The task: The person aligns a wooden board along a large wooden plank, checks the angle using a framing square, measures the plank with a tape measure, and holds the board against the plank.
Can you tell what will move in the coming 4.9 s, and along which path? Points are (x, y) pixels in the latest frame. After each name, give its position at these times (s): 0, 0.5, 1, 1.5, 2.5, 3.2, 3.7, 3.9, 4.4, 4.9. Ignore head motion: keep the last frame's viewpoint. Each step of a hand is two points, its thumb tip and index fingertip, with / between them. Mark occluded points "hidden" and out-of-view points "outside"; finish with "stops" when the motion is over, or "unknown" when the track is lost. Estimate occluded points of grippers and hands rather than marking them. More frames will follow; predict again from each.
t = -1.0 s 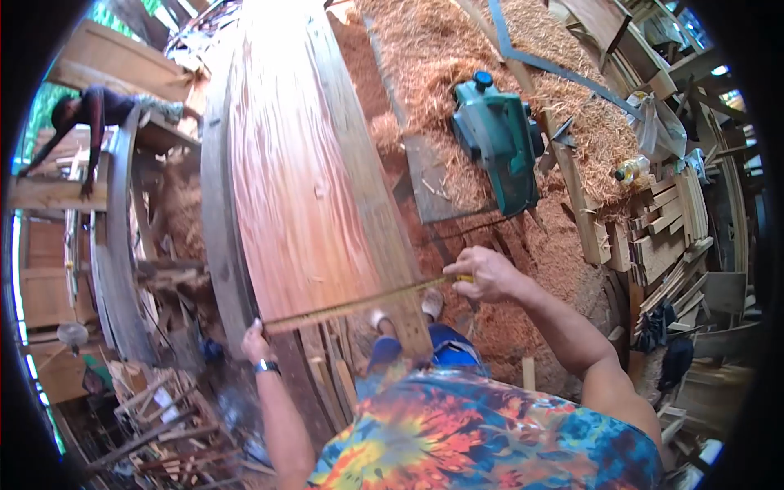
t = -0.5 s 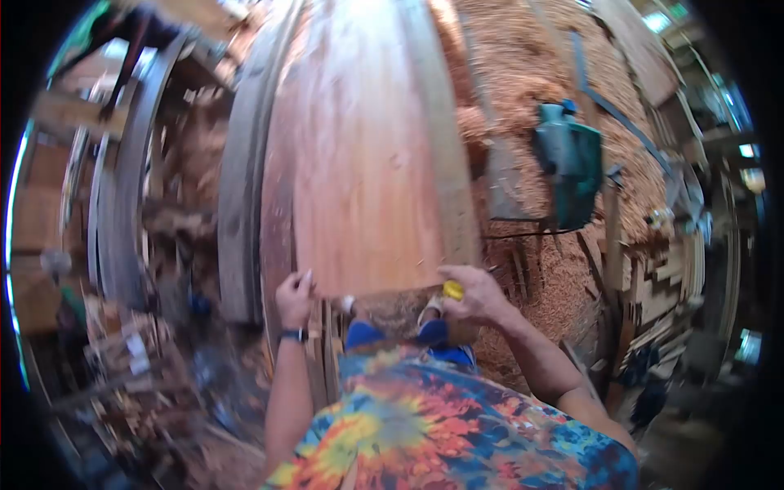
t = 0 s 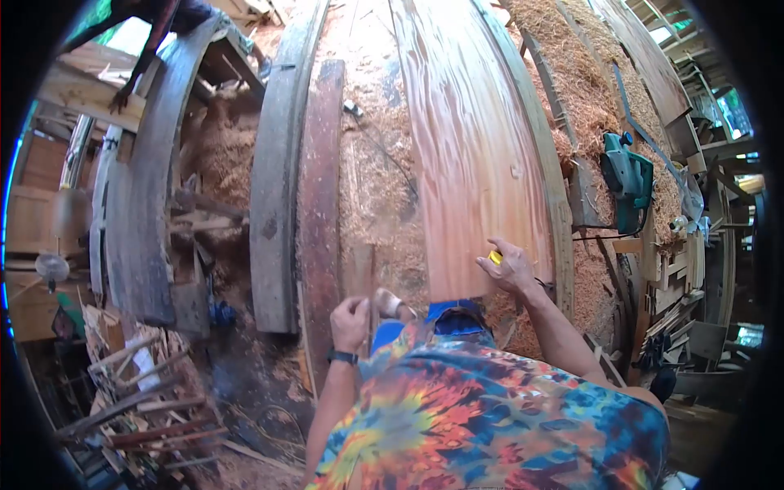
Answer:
yellow tape measure: (495, 257) (393, 214) (397, 142) (433, 97) (486, 1) (463, 25) stops
long narrow gray-brown wooden board: (528, 110) (528, 110) (528, 110) (528, 110) (528, 110) (528, 110) (437, 50) stops
left hand: (364, 301)/(364, 300) (353, 237)/(358, 237) (383, 136)/(386, 142) (382, 67)/(377, 73) outside outside outside stops
right hand: (478, 262)/(490, 245) (379, 211)/(382, 201) (381, 125)/(389, 119) (416, 86)/(427, 89) outside (455, 15)/(473, 16) (484, 18)/(509, 25) (483, 19)/(506, 28) stops

